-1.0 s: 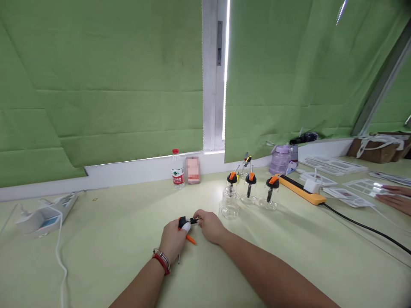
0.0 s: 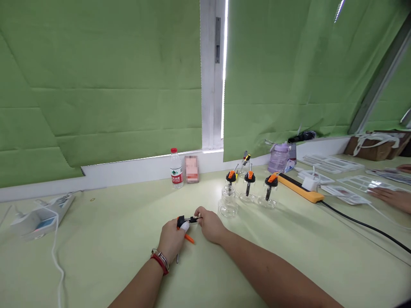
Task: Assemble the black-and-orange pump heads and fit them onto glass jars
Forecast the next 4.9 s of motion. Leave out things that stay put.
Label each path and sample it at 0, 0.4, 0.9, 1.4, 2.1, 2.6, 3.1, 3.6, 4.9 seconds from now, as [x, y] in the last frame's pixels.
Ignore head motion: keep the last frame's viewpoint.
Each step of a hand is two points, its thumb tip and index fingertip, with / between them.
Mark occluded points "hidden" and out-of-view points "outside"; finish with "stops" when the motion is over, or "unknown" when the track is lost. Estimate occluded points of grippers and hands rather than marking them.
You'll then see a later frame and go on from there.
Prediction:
black pump cap with metal spout: [181, 221] [181, 221] [178, 219] [171, 217] [167, 215] stops
orange pump lever: [189, 238] [189, 238] [184, 236] [177, 234] [164, 218] stops
black pump cylinder: [194, 220] [193, 219] [194, 218] [198, 213] [208, 214] [210, 213] [210, 212] stops
small metal nut: hidden [219, 271] [219, 271] [219, 271] [219, 271] [219, 271] [221, 274] [195, 226] hidden
left hand: [187, 222]/[186, 229] [187, 221]/[185, 230] [183, 219]/[182, 222] [176, 218]/[173, 218] [190, 227]/[194, 214] [218, 272]/[224, 267] [220, 279]/[225, 279] [186, 236]/[195, 238] [200, 235]/[200, 225]
right hand: [200, 220]/[195, 217] [200, 220]/[195, 218] [199, 218]/[196, 218] [202, 214]/[199, 215] [213, 215]/[211, 217] [212, 211]/[210, 214] [214, 210]/[212, 213] stops

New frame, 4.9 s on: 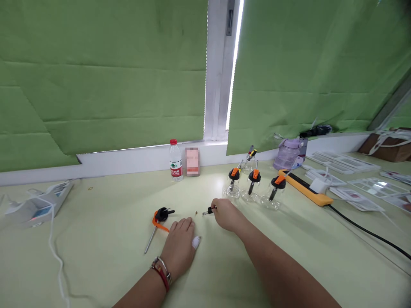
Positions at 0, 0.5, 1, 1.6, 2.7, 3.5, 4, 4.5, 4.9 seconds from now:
black pump cap with metal spout: [162, 214] [162, 214] [162, 214] [162, 214] [168, 217] [183, 227] [182, 225] [191, 242] [189, 248]
orange pump lever: [158, 224] [158, 224] [158, 224] [158, 224] [170, 235] [187, 221] [186, 220] [193, 237] [191, 243]
black pump cylinder: [211, 210] [211, 210] [213, 212] [205, 224] [206, 214] stops
thin metal rod: hidden hidden hidden hidden hidden hidden hidden [195, 229] [194, 219]
left hand: [197, 235]/[197, 224] [206, 242]/[204, 217] [212, 243]/[210, 218] [198, 229]/[203, 217] [177, 221]/[166, 207] [184, 233]/[187, 227] [184, 233]/[188, 228] [189, 250]/[195, 246] [187, 257]/[195, 249]
right hand: [215, 209]/[212, 211] [215, 211]/[212, 211] [216, 212]/[216, 214] [212, 225]/[210, 224] [211, 217]/[206, 215] [191, 234]/[192, 241] [194, 237]/[191, 242] [194, 225]/[196, 231] [201, 210]/[202, 214]

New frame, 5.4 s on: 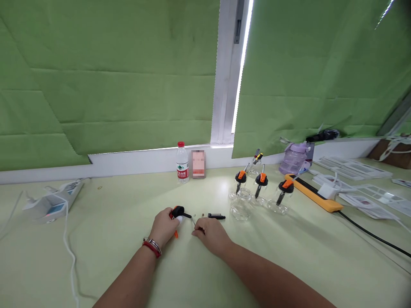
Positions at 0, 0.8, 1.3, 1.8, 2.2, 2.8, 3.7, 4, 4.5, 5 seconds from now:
black pump cap with metal spout: [178, 211] [187, 214] [209, 194] [205, 197] [196, 205] [154, 213] [147, 217] [148, 217] [144, 220] [144, 220]
orange pump lever: [175, 233] [183, 228] [181, 225] [183, 223] [184, 226] stops
black-and-orange pump head: [286, 187] [286, 187] [286, 187] [286, 187] [286, 187] [286, 187] [286, 187] [286, 187] [288, 183] [296, 185]
clear glass jar: [279, 204] [279, 204] [279, 204] [279, 204] [279, 204] [279, 204] [279, 204] [279, 204] [277, 205] [286, 208]
left hand: [180, 218]/[178, 217] [191, 223]/[192, 215] [183, 214]/[185, 217] [182, 211]/[182, 211] [188, 209]/[189, 202] [158, 203]/[152, 202] [148, 208]/[147, 209] [148, 208]/[146, 208] [148, 203]/[144, 202] [161, 204]/[159, 200]
right hand: [195, 231]/[196, 234] [199, 221]/[201, 226] [219, 199]/[217, 206] [216, 202]/[213, 209] [211, 214]/[204, 209] [228, 196]/[222, 189] [239, 189]/[238, 185] [243, 191]/[241, 187] [278, 178]/[282, 175] [285, 188]/[300, 183]

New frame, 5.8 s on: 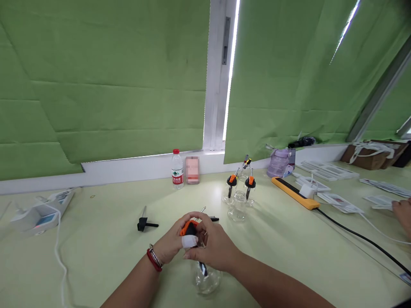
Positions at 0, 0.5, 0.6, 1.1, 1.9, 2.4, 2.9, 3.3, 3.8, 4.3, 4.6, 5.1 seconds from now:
black-and-orange pump head: [189, 231] [186, 227] [185, 227] [180, 225] [178, 225] [177, 225] [171, 221] [166, 218] [165, 214] [185, 223] [190, 241] [180, 245]
clear glass jar: [205, 274] [187, 268] [185, 269] [173, 264] [171, 262] [170, 262] [166, 257] [164, 255] [173, 245] [209, 239] [218, 243] [208, 236]
black pump cylinder: [204, 269] [188, 265] [185, 266] [175, 262] [172, 261] [171, 261] [166, 257] [165, 251] [173, 242] [205, 236] [214, 244] [202, 239]
left hand: [197, 241]/[201, 216] [189, 234]/[196, 221] [187, 234]/[196, 221] [184, 230]/[191, 221] [184, 227]/[189, 222] [183, 227]/[188, 222] [177, 222]/[183, 218] [170, 216]/[177, 212] [170, 211]/[174, 206] [191, 216]/[190, 222] [195, 225]/[193, 237] [182, 232]/[182, 244]
right hand: [186, 258]/[190, 219] [209, 210]/[213, 224] [208, 211]/[212, 226] [205, 213]/[206, 225] [203, 220]/[204, 222] [203, 218]/[205, 222] [202, 226]/[202, 229] [203, 227]/[199, 229] [196, 219]/[198, 226] [216, 225]/[209, 236] [221, 251]/[218, 229] [224, 232]/[211, 233]

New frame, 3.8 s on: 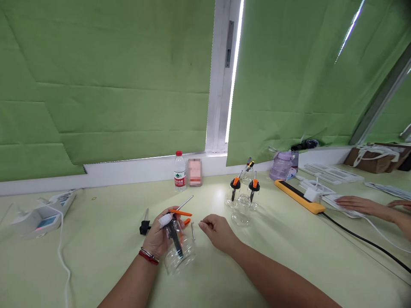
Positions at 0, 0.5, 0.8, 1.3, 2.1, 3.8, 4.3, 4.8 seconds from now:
black-and-orange pump head: [170, 218] [189, 228] [194, 247] [184, 251] [187, 261] [180, 251] [185, 255] [192, 255]
clear glass jar: [179, 251] [215, 246] [223, 251] [211, 243] [218, 263] [267, 217] [267, 214] [267, 214]
black pump cylinder: [178, 246] [210, 241] [219, 250] [206, 244] [211, 262] [204, 248] [212, 253] [218, 254]
left hand: [174, 215]/[178, 209] [196, 220]/[195, 226] [201, 230]/[198, 242] [187, 236]/[187, 249] [190, 244]/[190, 258] [181, 234]/[183, 252] [187, 236]/[188, 255] [188, 261]/[178, 230]
right hand: [200, 223]/[202, 230] [221, 229]/[214, 240] [227, 257]/[223, 233] [230, 237]/[216, 238] [224, 265]/[216, 244] [259, 227]/[268, 212] [251, 244]/[254, 220] [223, 253]/[218, 258]

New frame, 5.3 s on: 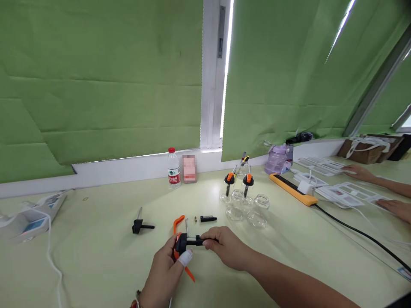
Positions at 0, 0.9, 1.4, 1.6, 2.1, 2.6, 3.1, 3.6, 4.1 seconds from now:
black pump cylinder: [200, 240] [196, 239] [194, 239] [194, 239] [195, 238] [195, 238] [196, 238] [202, 233] [210, 223]
left hand: [191, 249]/[189, 235] [191, 244]/[188, 245] [190, 244]/[187, 244] [190, 243]/[187, 245] [189, 243]/[186, 245] [189, 243]/[186, 245] [189, 242]/[185, 245] [187, 240]/[179, 240] [191, 244]/[184, 241]
right hand: [205, 243]/[202, 251] [200, 240]/[195, 233] [199, 240]/[196, 236] [199, 240]/[197, 236] [199, 240]/[197, 236] [199, 239]/[197, 236] [200, 239]/[197, 237] [205, 234]/[203, 233] [210, 223]/[210, 226]

